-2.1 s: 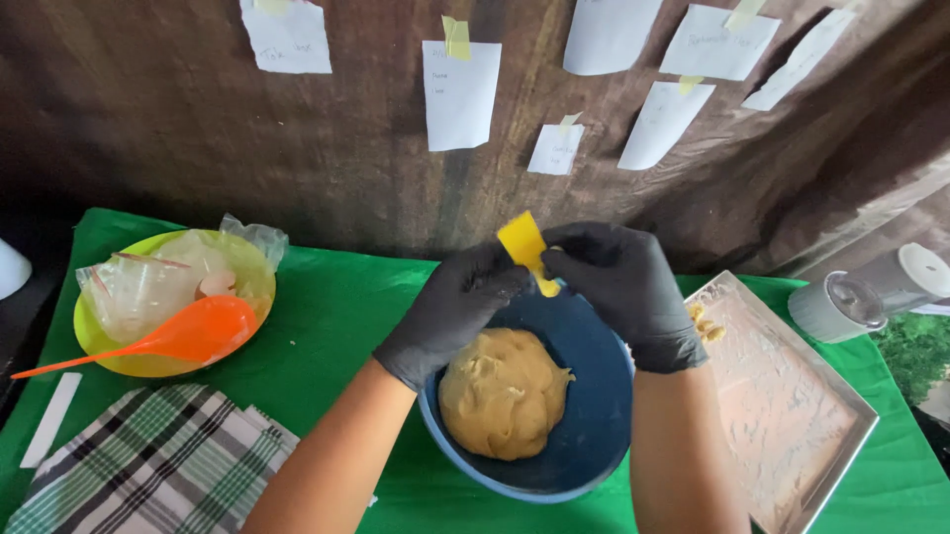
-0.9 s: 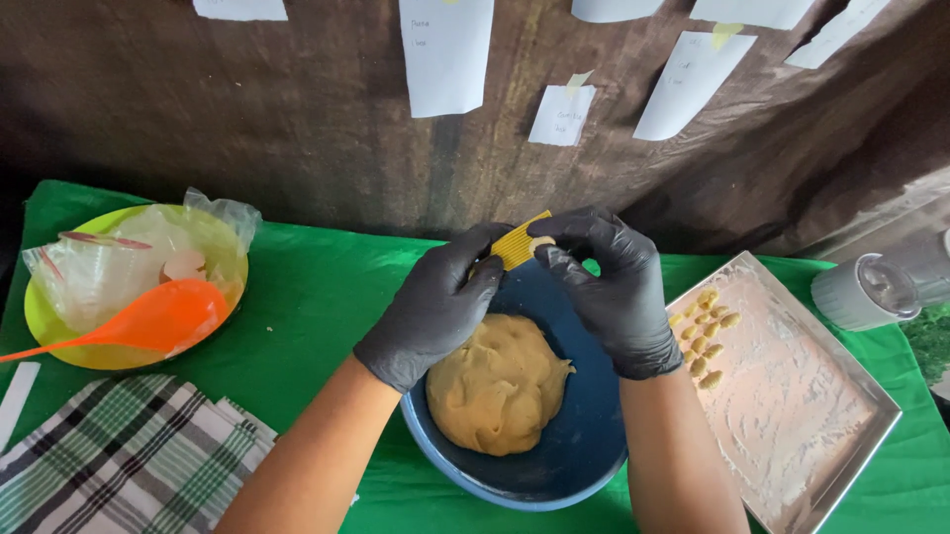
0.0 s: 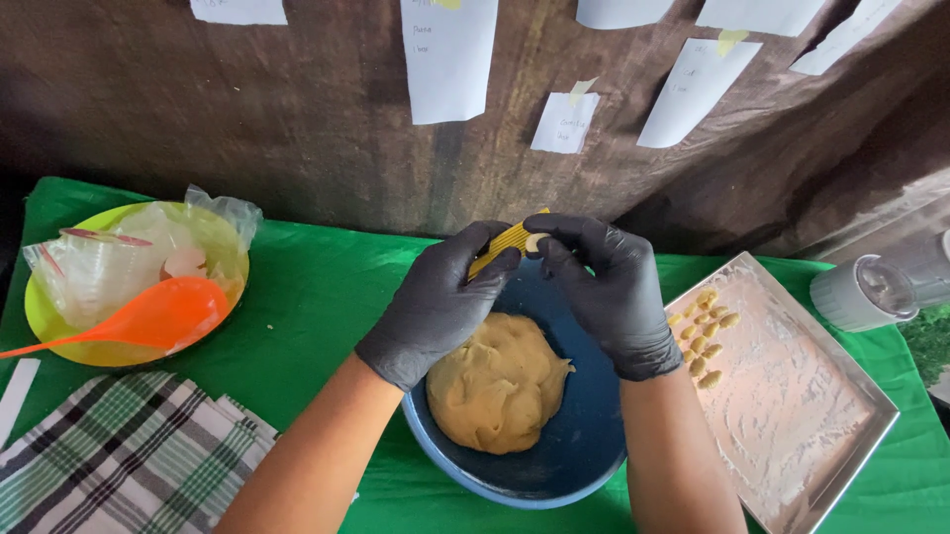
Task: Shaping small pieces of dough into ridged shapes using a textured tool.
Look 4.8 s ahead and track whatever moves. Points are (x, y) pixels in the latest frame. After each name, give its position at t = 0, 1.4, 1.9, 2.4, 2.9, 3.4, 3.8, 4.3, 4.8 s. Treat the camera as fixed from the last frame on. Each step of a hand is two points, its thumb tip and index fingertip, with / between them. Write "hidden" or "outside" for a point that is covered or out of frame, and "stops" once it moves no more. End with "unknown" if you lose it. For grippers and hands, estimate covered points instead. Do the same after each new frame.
left hand: (519, 252)/(521, 238) (507, 263)/(514, 251) (518, 261)/(517, 257) (518, 266)/(520, 259) (532, 264)/(535, 251) (516, 264)/(520, 258) (512, 255)/(517, 256) (513, 255)/(521, 257) (529, 261)/(537, 257)
right hand: (535, 241)/(532, 225) (521, 252)/(524, 234) (524, 249)/(533, 231) (526, 251)/(563, 223) (527, 254)/(537, 224) (521, 257)/(531, 219) (518, 263)/(532, 217) (523, 264)/(529, 218) (531, 249)/(531, 220)

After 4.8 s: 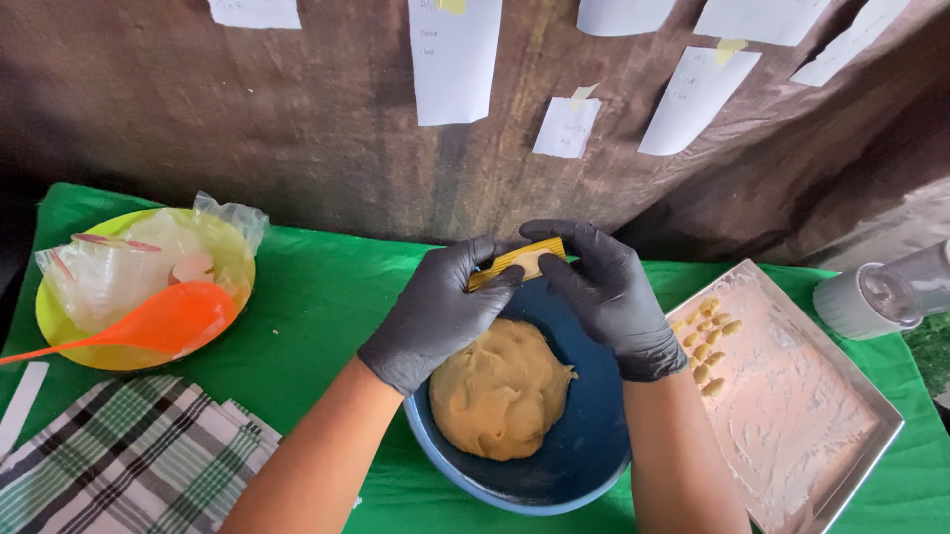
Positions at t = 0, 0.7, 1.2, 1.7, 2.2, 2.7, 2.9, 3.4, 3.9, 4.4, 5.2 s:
left hand: (532, 268)/(539, 263) (530, 267)/(540, 261) (528, 266)/(535, 261) (523, 266)/(529, 271) (511, 263)/(518, 269) (510, 263)/(515, 273) (520, 267)/(519, 273) (516, 265)/(525, 262) (506, 263)/(512, 268) (516, 267)/(513, 277) (523, 272)/(517, 274)
right hand: (534, 255)/(534, 227) (525, 264)/(526, 227) (542, 256)/(536, 223) (531, 257)/(526, 228) (534, 262)/(533, 213) (541, 257)/(537, 207) (537, 253)/(535, 226) (544, 250)/(535, 224) (534, 267)/(537, 204) (543, 256)/(544, 216) (526, 260)/(523, 235)

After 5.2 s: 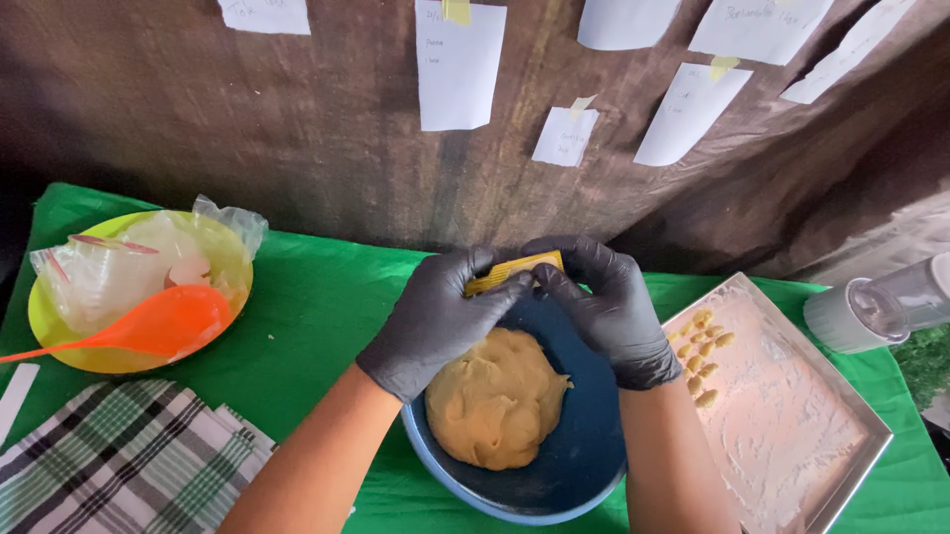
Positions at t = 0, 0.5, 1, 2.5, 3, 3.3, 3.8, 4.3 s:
left hand: (523, 281)/(517, 283) (528, 273)/(523, 278) (518, 274)/(514, 283) (508, 272)/(504, 287) (515, 278)/(512, 294) (499, 278)/(506, 296) stops
right hand: (526, 269)/(523, 245) (530, 272)/(531, 234) (527, 275)/(533, 234) (548, 266)/(538, 234) (533, 262)/(529, 252) (537, 265)/(532, 244) (535, 267)/(528, 248) (525, 281)/(530, 245)

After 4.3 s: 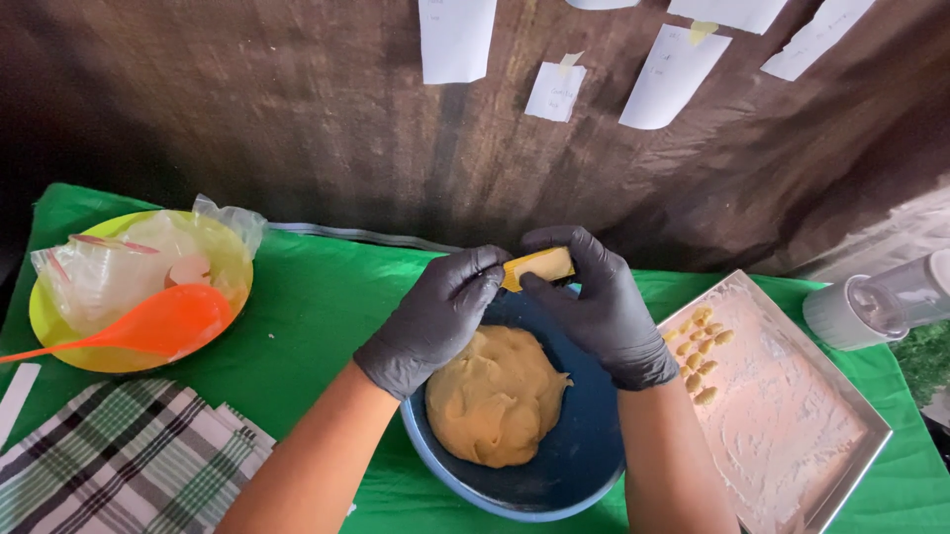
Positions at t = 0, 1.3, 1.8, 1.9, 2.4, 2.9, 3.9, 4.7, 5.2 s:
yellow ridged plastic paddle: (527, 270) (527, 266) (534, 245) (536, 245) (540, 248) (545, 261) (529, 251) (531, 235) (534, 237)
small piece of dough: (543, 266) (538, 264) (547, 239) (549, 239) (557, 243) (559, 258) (546, 247) (547, 230) (551, 231)
left hand: (500, 272)/(520, 280) (502, 268)/(521, 273) (501, 260)/(513, 256) (501, 266)/(512, 262) (509, 270)/(522, 256) (524, 269)/(535, 255) (493, 261)/(507, 264) (493, 257)/(504, 251) (497, 258)/(509, 251)
right hand: (524, 279)/(529, 242) (548, 256)/(546, 234) (593, 233)/(574, 217) (598, 231)/(582, 218) (592, 235)/(583, 220) (578, 245)/(582, 229) (569, 248)/(569, 223) (583, 223)/(574, 217) (591, 225)/(585, 227)

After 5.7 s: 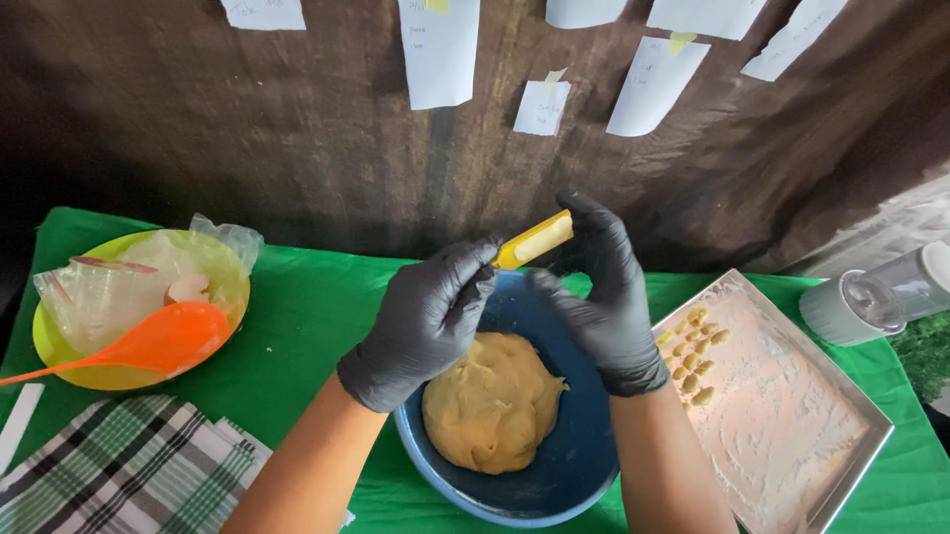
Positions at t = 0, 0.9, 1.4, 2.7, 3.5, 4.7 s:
yellow ridged plastic paddle: (524, 246) (535, 251) (534, 250) (515, 228) (491, 210) (486, 216)
small piece of dough: (542, 239) (556, 242) (561, 239) (542, 215) (517, 191) (503, 196)
left hand: (489, 269)/(508, 247) (498, 283)/(521, 244) (500, 281)/(521, 245) (472, 270)/(479, 236) (454, 252)/(464, 207) (458, 241)/(466, 243)
right hand: (528, 278)/(573, 199) (536, 268)/(569, 199) (550, 253)/(573, 198) (756, 253)/(658, 158) (774, 254)/(663, 153) (555, 261)/(543, 216)

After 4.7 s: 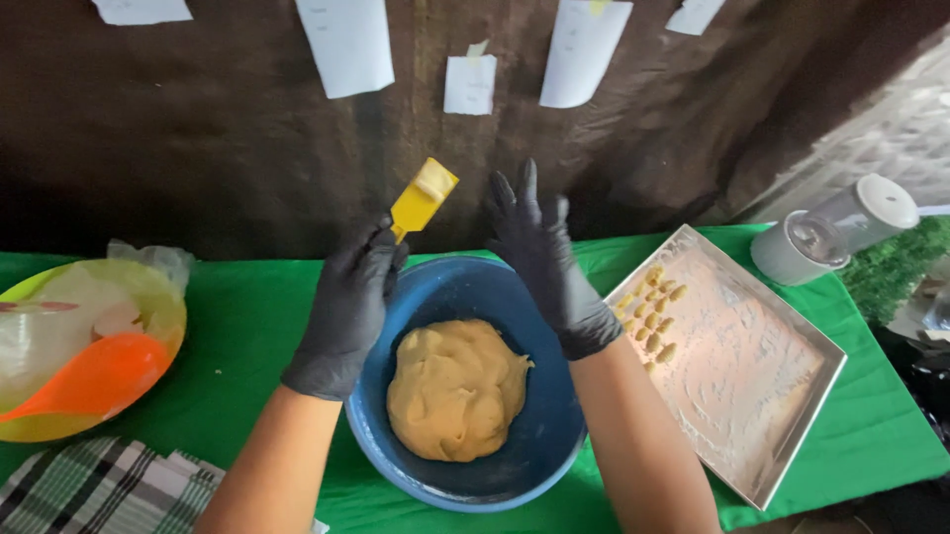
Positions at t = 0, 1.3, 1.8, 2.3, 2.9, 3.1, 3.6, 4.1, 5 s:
yellow ridged plastic paddle: (419, 203) (454, 229) stops
small piece of dough: (433, 181) (480, 210) (489, 218) (492, 212) (494, 211) (494, 207) (503, 196) (543, 180) (707, 302)
left hand: (393, 233)/(402, 234) (423, 265)/(437, 241) (429, 269)/(443, 243) (426, 269)/(443, 242) (425, 270)/(440, 242) (426, 269)/(441, 241) (426, 267)/(439, 239) (427, 268)/(438, 245) (422, 261)/(436, 240)
right hand: (502, 241)/(483, 196) (476, 239)/(504, 164) (469, 238)/(490, 202) (488, 220)/(492, 199) (482, 223)/(500, 191) (488, 216)/(502, 191) (512, 206)/(511, 200) (538, 192)/(548, 177) (704, 306)/(712, 292)

